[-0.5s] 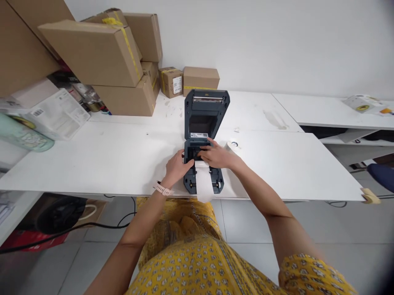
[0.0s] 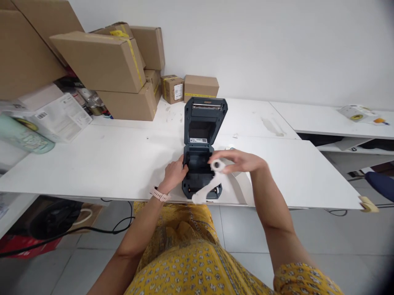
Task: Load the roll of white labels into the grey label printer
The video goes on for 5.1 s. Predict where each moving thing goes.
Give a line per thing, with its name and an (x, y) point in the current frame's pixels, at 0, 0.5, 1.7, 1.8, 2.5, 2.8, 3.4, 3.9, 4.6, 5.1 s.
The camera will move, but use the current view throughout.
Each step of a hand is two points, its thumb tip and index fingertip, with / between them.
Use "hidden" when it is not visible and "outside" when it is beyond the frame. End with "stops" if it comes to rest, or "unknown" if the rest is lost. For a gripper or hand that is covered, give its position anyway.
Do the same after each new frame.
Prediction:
grey label printer: (202, 152) (202, 151) (201, 152) (201, 153) (201, 147) (201, 147) (201, 148) (201, 149) (201, 151) (202, 168)
large white label roll: (233, 154) (233, 154) (234, 147) (234, 146) (197, 164) (197, 163) (200, 161) stops
small white paper roll: (217, 166) (264, 162) (255, 166) stops
left hand: (184, 165)/(185, 156) (185, 165)/(184, 155) (185, 165)/(187, 154) (185, 165)/(187, 154) (185, 165)/(186, 154) (185, 165)/(185, 154) (185, 165)/(185, 154) (186, 164)/(184, 156) (196, 191)/(181, 172) (190, 189)/(177, 171)
right hand: (224, 173)/(213, 165) (259, 164)/(265, 160) (234, 152)/(229, 140) (233, 151)/(225, 138) (196, 171)/(193, 159) (196, 172)/(191, 161) (195, 199)/(190, 182) (194, 204)/(190, 184) (234, 94)/(217, 100) (219, 184)/(221, 172)

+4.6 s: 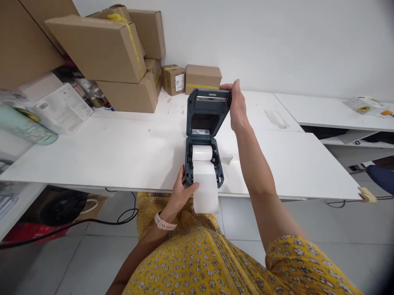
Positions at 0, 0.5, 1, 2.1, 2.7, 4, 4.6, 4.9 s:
grey label printer: (204, 141) (204, 158) (205, 157) (205, 158) (205, 158) (203, 140) stops
left hand: (198, 180)/(183, 163) (192, 178)/(179, 162) (196, 171)/(189, 159) (198, 197)/(196, 205) (185, 168)/(182, 155) (189, 155)/(186, 147) stops
right hand: (238, 81)/(220, 88) (221, 173)/(223, 162) (214, 177)/(223, 161) (213, 176)/(210, 167) (233, 173)/(230, 156) (229, 83)/(225, 81) (203, 150)/(199, 143) (205, 128)/(202, 124)

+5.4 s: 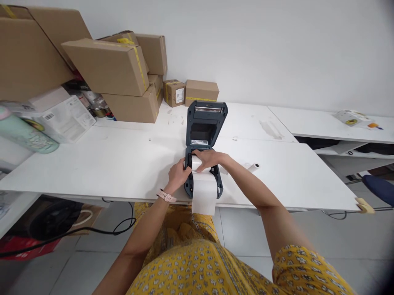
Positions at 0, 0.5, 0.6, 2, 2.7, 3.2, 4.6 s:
large white label roll: (199, 164) (224, 153) (233, 148) (232, 153) stops
small white paper roll: (254, 167) hidden hidden (283, 201) (200, 173) (200, 171) (203, 170)
left hand: (187, 168)/(186, 159) (186, 168)/(186, 159) (187, 168)/(187, 159) (187, 167)/(188, 159) (189, 167)/(187, 159) (190, 166)/(187, 159) (203, 179)/(201, 159)
right hand: (198, 172)/(191, 155) (227, 165)/(211, 137) (234, 159)/(221, 131) (271, 207)/(237, 179) (196, 175)/(195, 170) (197, 173)/(194, 167) (201, 173)/(196, 162)

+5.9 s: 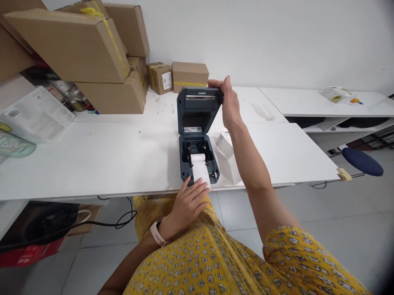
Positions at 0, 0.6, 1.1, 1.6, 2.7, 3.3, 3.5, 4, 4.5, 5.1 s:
grey label printer: (197, 141) (199, 156) (199, 156) (199, 156) (200, 155) (197, 143) (197, 141) stops
small white paper roll: (198, 158) (198, 158) (198, 158) (198, 158) (198, 158) (198, 158) (198, 158) (200, 157) (263, 156) (244, 155)
left hand: (207, 202)/(212, 191) (191, 171)/(178, 156) (194, 169)/(183, 156) (197, 193)/(204, 202) (175, 172)/(176, 166) (185, 155)/(181, 146) (187, 155)/(180, 145) (182, 156)/(180, 139) stops
right hand: (228, 74)/(208, 82) (211, 171)/(214, 160) (210, 170)/(218, 154) (213, 173)/(218, 158) (214, 170)/(210, 157) (216, 106)/(227, 80) (210, 117)/(206, 110) (198, 160)/(193, 157) (265, 156)/(262, 152) (245, 144)/(244, 131)

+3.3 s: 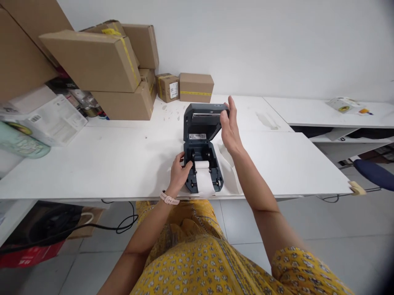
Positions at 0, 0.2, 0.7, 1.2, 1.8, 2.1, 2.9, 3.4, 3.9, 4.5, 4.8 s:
large white label roll: (231, 146) (231, 146) (231, 146) (231, 146) (231, 146) (230, 144) (197, 156) (197, 158) (198, 156) stops
small white paper roll: (202, 165) (202, 165) (204, 164) (268, 165) (249, 164) stops
left hand: (190, 162)/(186, 152) (192, 162)/(185, 151) (187, 162)/(185, 146) (186, 161)/(186, 148) (187, 161)/(186, 147) (188, 162)/(182, 147) (186, 161)/(182, 147) (186, 162)/(182, 147) (187, 162)/(184, 148) (187, 161)/(186, 151) (201, 168)/(206, 162)
right hand: (222, 116)/(232, 93) (215, 126)/(212, 119) (203, 167)/(197, 164) (271, 166)/(267, 161) (249, 153)/(249, 139) (230, 149)/(226, 139) (195, 166)/(191, 150) (193, 169)/(190, 153) (195, 167)/(192, 151) (196, 200)/(192, 179) (195, 202)/(192, 180)

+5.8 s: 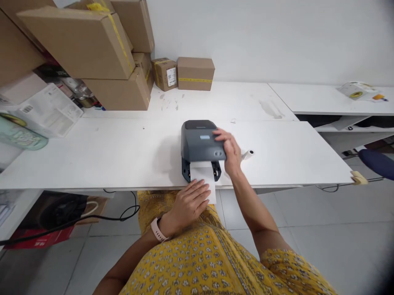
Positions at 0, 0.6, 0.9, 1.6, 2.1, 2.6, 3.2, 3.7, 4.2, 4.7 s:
grey label printer: (201, 149) (200, 154) (200, 154) (200, 155) (200, 156) (200, 156) (201, 151) (199, 137) stops
left hand: (207, 201)/(214, 194) (193, 166)/(188, 154) (193, 169)/(185, 157) (205, 195)/(205, 197) (196, 195)/(194, 202) (183, 176)/(178, 161) (180, 164)/(181, 149) (185, 153)/(180, 146) stops
right hand: (228, 140)/(216, 141) (213, 165)/(218, 153) (214, 167)/(215, 155) (218, 168)/(218, 156) (206, 170)/(203, 164) (228, 163)/(225, 150) (229, 160)/(214, 142) (224, 64)/(211, 66) (207, 103)/(203, 107) (198, 160)/(185, 140)

